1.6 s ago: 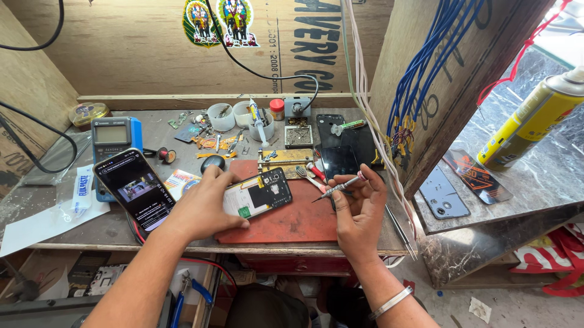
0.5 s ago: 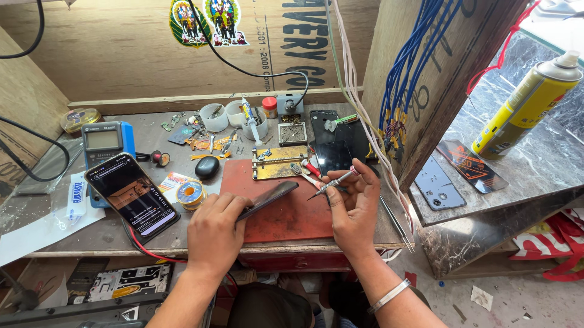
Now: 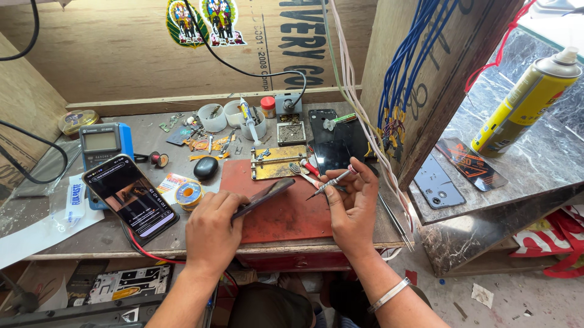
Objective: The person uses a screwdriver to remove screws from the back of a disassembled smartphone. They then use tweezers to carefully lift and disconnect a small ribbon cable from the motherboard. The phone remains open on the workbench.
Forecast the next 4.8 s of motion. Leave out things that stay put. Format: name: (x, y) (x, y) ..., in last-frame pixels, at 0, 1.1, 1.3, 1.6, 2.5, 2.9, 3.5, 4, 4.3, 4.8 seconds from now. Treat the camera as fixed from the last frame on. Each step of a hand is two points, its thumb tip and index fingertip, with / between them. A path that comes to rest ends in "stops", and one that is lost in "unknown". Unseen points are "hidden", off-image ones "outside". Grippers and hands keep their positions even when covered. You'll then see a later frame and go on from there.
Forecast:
opened smartphone with exposed battery: (261, 199) (258, 201) (247, 192) (236, 184) (241, 198) (241, 198) (247, 200) (242, 201) (228, 197) (260, 221)
silver precision screwdriver with pink cap: (332, 182) (331, 183) (334, 180) (338, 160) (313, 195) stops
left hand: (239, 213)/(243, 202) (235, 215)/(240, 204) (238, 204)/(232, 197) (239, 196)/(225, 188) (244, 203)/(233, 199) (245, 203)/(233, 201) (251, 206)/(236, 201) (246, 208)/(235, 200) (228, 205)/(222, 197) (262, 235)/(247, 223)
right hand: (328, 189)/(351, 160) (329, 189)/(352, 160) (331, 186)/(358, 158) (332, 175)/(355, 127) (326, 222)/(315, 208) (329, 232)/(321, 222) (291, 194)/(290, 177) (375, 190)/(371, 189) (423, 249)/(417, 240) (368, 259)/(363, 247)

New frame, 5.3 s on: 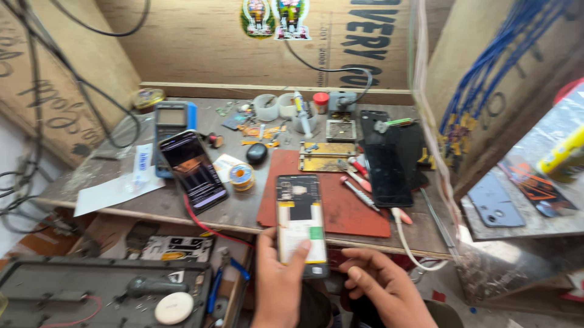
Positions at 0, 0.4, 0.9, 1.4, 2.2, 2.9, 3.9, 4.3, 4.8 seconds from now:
opened smartphone with exposed battery: (301, 225) (278, 196) (288, 188) (288, 222) (312, 242) stops
long metal tweezers: (438, 221) (438, 221) (438, 221) (445, 262) (399, 251) (392, 248) (390, 254) (391, 252) (366, 200)
left hand: (306, 243)/(290, 227) (280, 210)/(268, 198) (284, 204)/(280, 183) (276, 237)/(278, 210) (295, 239)/(290, 229) stops
right hand: (355, 270)/(347, 254) (407, 223)/(410, 211) (442, 241)/(450, 224) (449, 279)/(428, 264) (371, 248)/(378, 240) (368, 244)/(373, 237) (365, 247)/(370, 240) (365, 245)/(370, 237) (344, 202)/(347, 195)

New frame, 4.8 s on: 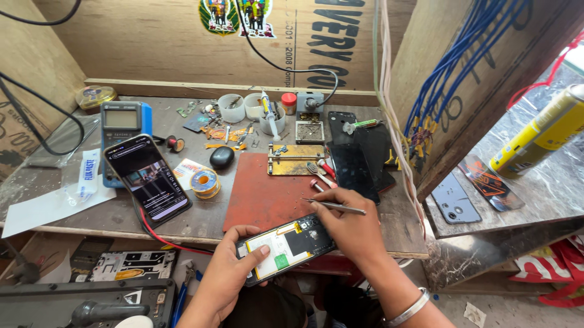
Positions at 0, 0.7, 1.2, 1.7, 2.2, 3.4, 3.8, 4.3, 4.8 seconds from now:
long metal tweezers: (337, 207) (361, 218) (363, 240) (355, 230) (362, 239) (358, 221) (348, 223) (346, 265) (360, 249)
right hand: (316, 205)/(318, 198) (343, 220)/(345, 211) (338, 232)/(339, 221) (331, 225)/(333, 218) (335, 229)/(338, 225) (333, 213)/(336, 215) (328, 219)/(332, 214) (326, 244)/(326, 231) (336, 233)/(338, 226)

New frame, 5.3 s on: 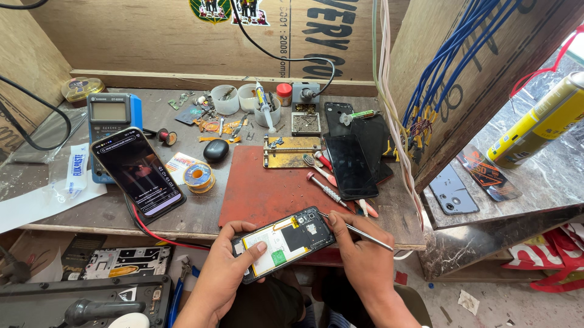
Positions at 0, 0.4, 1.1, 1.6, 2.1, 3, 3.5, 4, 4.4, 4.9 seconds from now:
opened smartphone with exposed battery: (283, 244) (281, 243) (279, 241) (277, 241) (270, 237) (244, 217) stops
long metal tweezers: (358, 232) (357, 230) (349, 243) (350, 251) (351, 269) (324, 172) (284, 208) (292, 192) (282, 198) (295, 171)
right hand: (332, 218)/(333, 214) (330, 216)/(333, 212) (325, 226)/(327, 216) (325, 232)/(327, 219) (321, 261)/(329, 253) (347, 196)/(321, 187) (291, 207)/(279, 194) (307, 193)/(293, 184) (295, 201)/(285, 196) (299, 179)/(286, 175)

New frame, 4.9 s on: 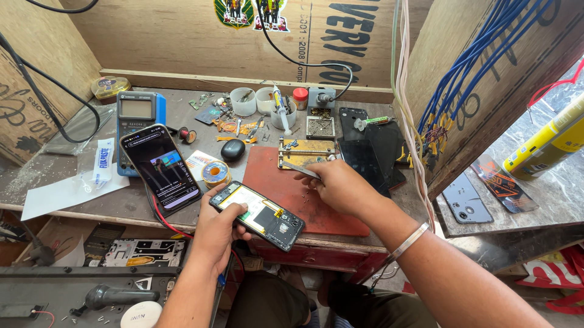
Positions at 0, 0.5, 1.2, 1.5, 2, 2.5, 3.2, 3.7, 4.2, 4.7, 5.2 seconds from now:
opened smartphone with exposed battery: (256, 216) (257, 215) (258, 216) (256, 216) (258, 216) (258, 216) (258, 216) (257, 216) (256, 216) (246, 214) (243, 214)
long metal tweezers: (308, 173) (300, 187) (302, 186) (308, 189) (303, 200) (302, 200) (302, 195) (301, 195) (316, 170) (503, 194) (487, 164)
right hand: (312, 182)/(298, 177) (311, 194)/(299, 188) (318, 194)/(304, 189) (312, 196)/(308, 188) (315, 205)/(305, 200) (315, 204)/(310, 201) (313, 204)/(308, 195) (309, 204)/(306, 194) (318, 189)/(319, 180) (465, 205)/(483, 206) (466, 178)/(480, 175)

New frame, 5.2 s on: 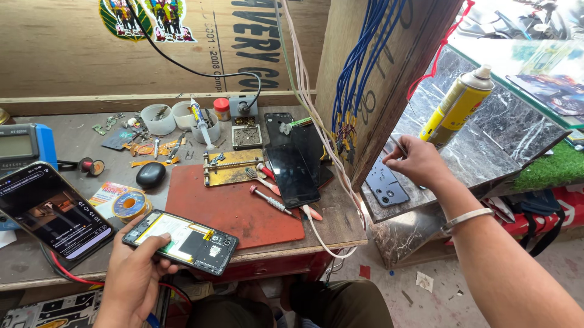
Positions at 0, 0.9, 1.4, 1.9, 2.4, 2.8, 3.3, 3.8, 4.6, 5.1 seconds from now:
opened smartphone with exposed battery: (180, 241) (185, 243) (184, 245) (180, 240) (219, 226) (216, 230) (214, 232) stops
long metal tweezers: (401, 148) (230, 203) (355, 210) (396, 157) (371, 265) (320, 269) (309, 274) (305, 273) (306, 274) (294, 288)
left hand: (164, 237)/(147, 220) (169, 237)/(150, 218) (169, 240)/(149, 219) (167, 235)/(152, 213) (202, 210)/(194, 187) (204, 213)/(189, 191) (204, 214)/(187, 192) stops
right hand: (387, 162)/(398, 158) (236, 217)/(233, 199) (336, 203)/(356, 187) (390, 167)/(404, 156) (379, 236)/(346, 251) (290, 264)/(292, 248) (283, 264)/(283, 251) (281, 263)/(279, 253) (283, 270)/(279, 256) (273, 274)/(276, 262)

